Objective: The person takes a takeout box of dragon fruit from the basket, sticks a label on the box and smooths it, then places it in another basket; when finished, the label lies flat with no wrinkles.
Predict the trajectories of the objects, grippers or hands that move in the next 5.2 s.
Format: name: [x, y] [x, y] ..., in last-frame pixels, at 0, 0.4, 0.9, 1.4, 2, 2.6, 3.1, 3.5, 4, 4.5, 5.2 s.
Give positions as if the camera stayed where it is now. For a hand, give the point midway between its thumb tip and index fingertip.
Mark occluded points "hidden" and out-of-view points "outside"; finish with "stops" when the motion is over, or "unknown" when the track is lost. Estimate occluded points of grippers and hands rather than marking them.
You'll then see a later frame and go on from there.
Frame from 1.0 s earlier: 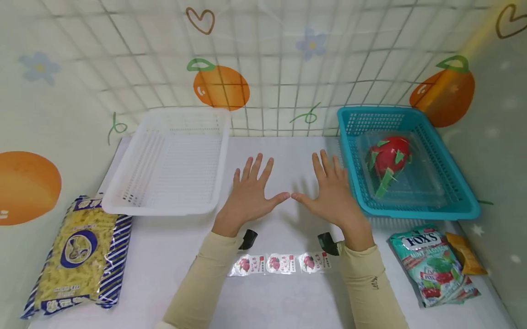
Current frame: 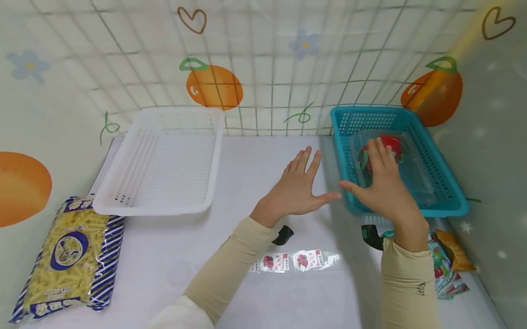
left hand: [327, 172] [352, 177] [374, 178] [384, 180] [387, 177] [388, 179] [389, 182] [384, 176] [383, 174] [386, 173] [388, 168]
right hand: [354, 162] [381, 163] [407, 165] [412, 165] [409, 170] [407, 168] [405, 165] [404, 167] [405, 166] [407, 166] [409, 159]

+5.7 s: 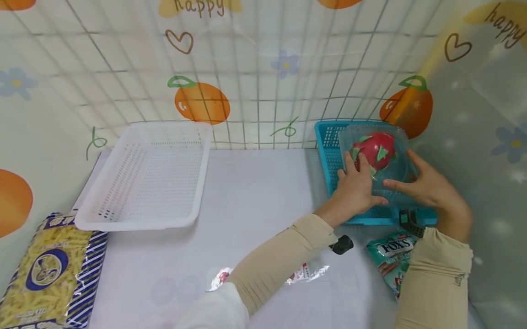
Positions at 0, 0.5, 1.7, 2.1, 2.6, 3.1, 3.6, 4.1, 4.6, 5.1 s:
clear plastic box with dragon fruit: [377, 164] [367, 161] [313, 164] [296, 165] [281, 168] [272, 170] [267, 173] [264, 175] stops
left hand: [373, 174] [359, 171] [303, 177] [284, 179] [271, 182] [260, 183] [255, 186] [252, 187] stops
right hand: [394, 163] [381, 159] [325, 162] [306, 165] [293, 167] [283, 168] [276, 172] [273, 174] stops

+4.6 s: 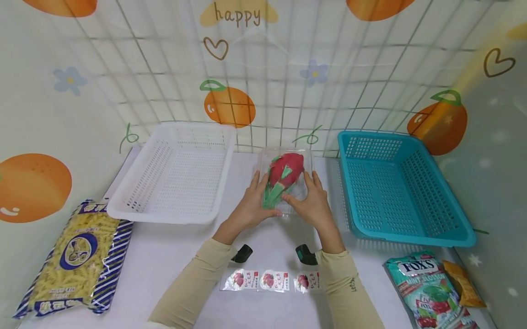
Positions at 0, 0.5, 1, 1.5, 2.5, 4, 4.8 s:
white label backing strip: [280, 281] [280, 281] [280, 281] [280, 281] [280, 281] [279, 280] [286, 256]
dragon fruit label sticker: [275, 281] [275, 281] [275, 281] [275, 281] [275, 281] [274, 279] [285, 253]
left hand: [272, 192] [273, 193] [273, 193] [273, 194] [233, 243] [236, 277] [251, 233]
right hand: [293, 182] [293, 184] [292, 184] [294, 183] [315, 236] [320, 279] [318, 280]

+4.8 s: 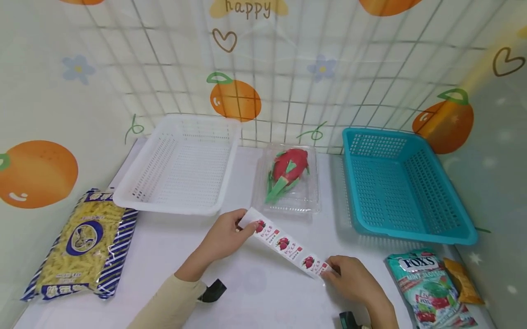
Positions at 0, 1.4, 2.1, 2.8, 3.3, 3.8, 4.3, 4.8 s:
white label backing strip: [290, 249] [286, 220] [283, 221] [281, 216] [277, 213] [279, 217] [281, 216] [268, 215]
dragon fruit label sticker: [288, 247] [287, 215] [286, 217] [284, 212] [281, 209] [284, 214] [286, 220] [289, 228]
left hand: [255, 226] [289, 171] [289, 175] [286, 172] [288, 175] [287, 179] [278, 178] [249, 165]
right hand: [320, 273] [295, 211] [284, 204] [284, 204] [285, 204] [286, 212] [289, 217] [295, 220]

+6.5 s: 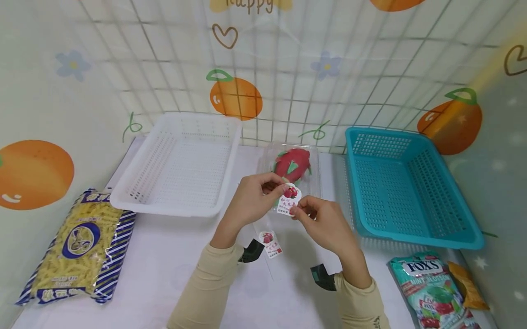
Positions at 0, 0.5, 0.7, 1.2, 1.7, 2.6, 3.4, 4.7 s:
dragon fruit label sticker: [289, 199] [292, 185] [292, 178] [293, 167] stops
left hand: [286, 189] [288, 174] [289, 167] [289, 156] [288, 154] [289, 156] [288, 157] [288, 162]
right hand: [291, 212] [294, 198] [296, 191] [296, 179] [299, 178] [300, 179] [299, 180] [300, 176]

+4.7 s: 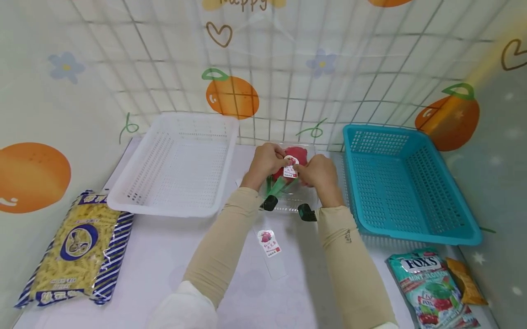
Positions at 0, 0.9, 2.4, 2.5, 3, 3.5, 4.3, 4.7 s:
left hand: [286, 161] [285, 165] [263, 169] [264, 171] [269, 173] [266, 171] [264, 166] [264, 164]

